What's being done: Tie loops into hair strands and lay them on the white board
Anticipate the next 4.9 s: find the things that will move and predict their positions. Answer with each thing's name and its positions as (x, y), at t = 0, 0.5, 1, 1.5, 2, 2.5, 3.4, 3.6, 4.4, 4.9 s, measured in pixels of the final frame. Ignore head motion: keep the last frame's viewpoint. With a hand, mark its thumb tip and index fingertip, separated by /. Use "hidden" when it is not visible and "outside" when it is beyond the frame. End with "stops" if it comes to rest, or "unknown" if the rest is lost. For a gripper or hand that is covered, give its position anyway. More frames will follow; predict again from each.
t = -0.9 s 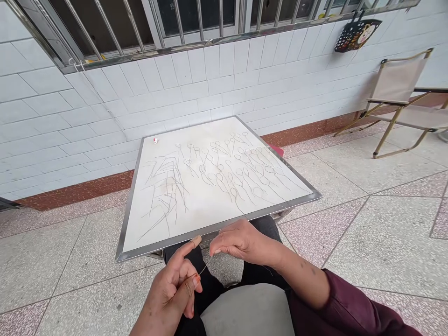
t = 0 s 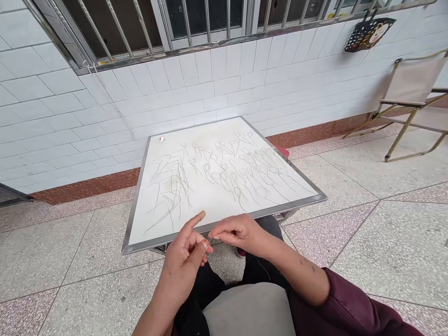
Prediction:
thin dark hair strand: (210, 240) (211, 242) (212, 249) (214, 250) (211, 248) (212, 248) (215, 236) (216, 234) (223, 223) (225, 217)
left hand: (207, 238)/(202, 215) (212, 243)/(210, 220) (210, 247)/(208, 223) (210, 250)/(212, 225) (209, 246)/(206, 222) (205, 248)/(207, 222) (207, 240)/(206, 219) (208, 239)/(209, 218) (214, 216)/(215, 200) (221, 219)/(223, 198)
right hand: (215, 236)/(210, 241) (217, 238)/(211, 243) (214, 247)/(213, 248) (222, 253)/(216, 252) (217, 248)/(212, 250) (219, 252)/(213, 250) (221, 236)/(217, 237) (220, 235)/(220, 236) (228, 224)/(227, 226) (229, 216)/(230, 219)

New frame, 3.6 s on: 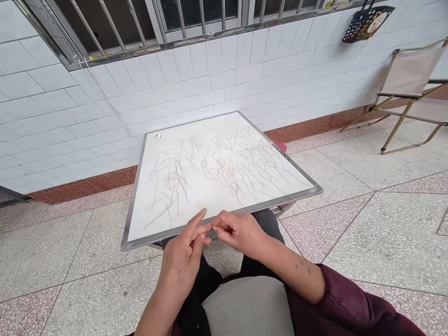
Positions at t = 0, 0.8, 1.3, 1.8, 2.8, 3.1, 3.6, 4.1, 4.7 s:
thin dark hair strand: (212, 228) (219, 217) (221, 211) (217, 218) (215, 217) stops
left hand: (204, 232)/(205, 212) (209, 211)/(211, 195) (217, 213)/(219, 192) (216, 213)/(213, 194) (213, 212)/(208, 194) (213, 213)/(208, 196) (213, 211)/(208, 196) stops
right hand: (217, 229)/(216, 229) (225, 218)/(223, 220) (225, 210)/(226, 213) (219, 222)/(219, 217) (218, 228)/(216, 221) (217, 230)/(215, 224) (218, 230)/(214, 230) (220, 225)/(213, 223) (217, 221)/(211, 221)

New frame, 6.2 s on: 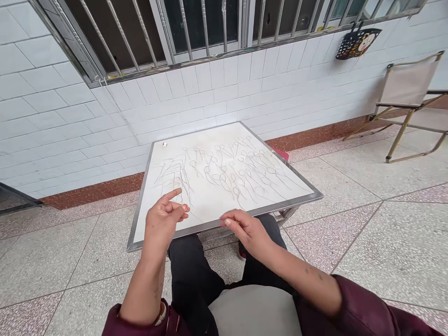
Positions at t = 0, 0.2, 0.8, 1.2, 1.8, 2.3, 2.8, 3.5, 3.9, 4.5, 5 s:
thin dark hair strand: (204, 219) (200, 218) (201, 219) (208, 213) (201, 190) (192, 174) stops
thin dark hair strand: hidden hidden hidden hidden hidden hidden hidden (202, 171) (206, 168) (212, 196) (223, 202)
left hand: (191, 204)/(181, 191) (199, 207)/(190, 194) (200, 209)/(194, 197) (174, 207)/(176, 201) (187, 238)/(188, 235) (183, 236)/(187, 234) (191, 221)/(195, 221) unknown
right hand: (226, 222)/(222, 224) (205, 222)/(204, 218) (206, 222)/(206, 227) (213, 215)/(212, 218) (203, 194)/(202, 197) (194, 181)/(192, 183) (195, 183)/(193, 183) (202, 175)/(201, 175) (209, 170)/(206, 172) (219, 206)/(222, 212) (225, 201)/(224, 204)

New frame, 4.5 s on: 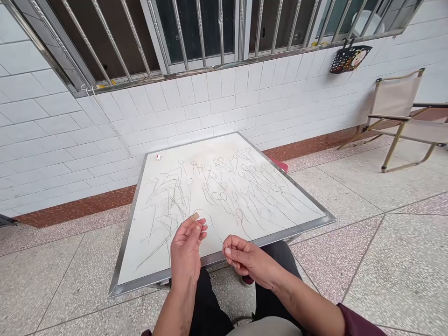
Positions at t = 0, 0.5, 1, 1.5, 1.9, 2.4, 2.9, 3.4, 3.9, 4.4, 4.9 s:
thin dark hair strand: (216, 233) (231, 245) (232, 260) (232, 275) (230, 299) (225, 281) (222, 296) (220, 291) (225, 269) (230, 269) (235, 272)
left hand: (200, 222)/(196, 216) (226, 248)/(224, 242) (216, 260)/(216, 245) (226, 283)/(227, 254) (228, 316)/(230, 276) (186, 294)/(189, 261) (213, 308)/(218, 270) (192, 310)/(198, 272) (218, 281)/(218, 250) (223, 275)/(228, 244) (221, 282)/(239, 251)
right hand: (225, 249)/(228, 255) (233, 246)/(231, 246) (236, 256)/(229, 249) (241, 271)/(229, 272) (242, 290)/(229, 295) (237, 270)/(227, 272) (234, 286)/(222, 293) (233, 281)/(222, 285) (229, 278)/(225, 266) (234, 270)/(232, 267) (246, 272)/(233, 276)

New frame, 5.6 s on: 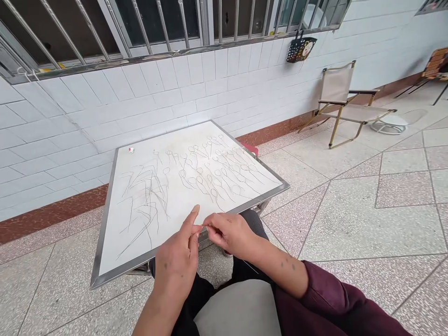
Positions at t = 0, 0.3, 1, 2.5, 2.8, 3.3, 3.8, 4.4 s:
thin dark hair strand: (204, 228) (204, 226) (200, 230) (198, 234) (197, 236) (196, 233) (197, 233) (194, 236)
left hand: (194, 233)/(197, 209) (195, 233)/(199, 209) (193, 230)/(193, 207) (197, 229)/(191, 211) (193, 230)/(190, 214) stops
right hand: (211, 227)/(207, 227) (210, 224)/(207, 226) (204, 233)/(205, 234) (203, 239)/(199, 238) (203, 243)/(202, 248) (201, 238)/(198, 243) (200, 237)/(195, 246) (196, 240)/(192, 248)

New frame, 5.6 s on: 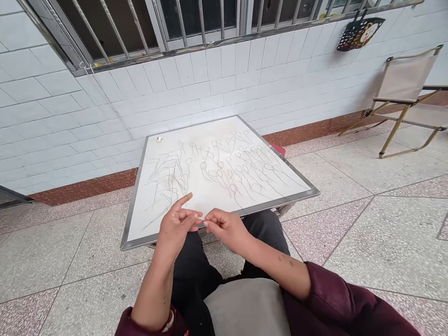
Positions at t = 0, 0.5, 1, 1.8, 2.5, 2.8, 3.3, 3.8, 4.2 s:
thin dark hair strand: (203, 220) (204, 217) (214, 211) (199, 209) (182, 169) (183, 168) (183, 164) (183, 164) hidden
left hand: (200, 211)/(191, 196) (201, 218)/(197, 204) (198, 220)/(194, 207) (175, 219)/(176, 208) (169, 218)/(173, 216) (181, 214)/(185, 213) (182, 214)/(187, 215) (181, 215)/(186, 215) (173, 205)/(175, 204)
right hand: (203, 224)/(205, 227) (208, 216)/(206, 220) (215, 208)/(217, 215) (203, 209)/(204, 214) (185, 174)/(184, 177) stops

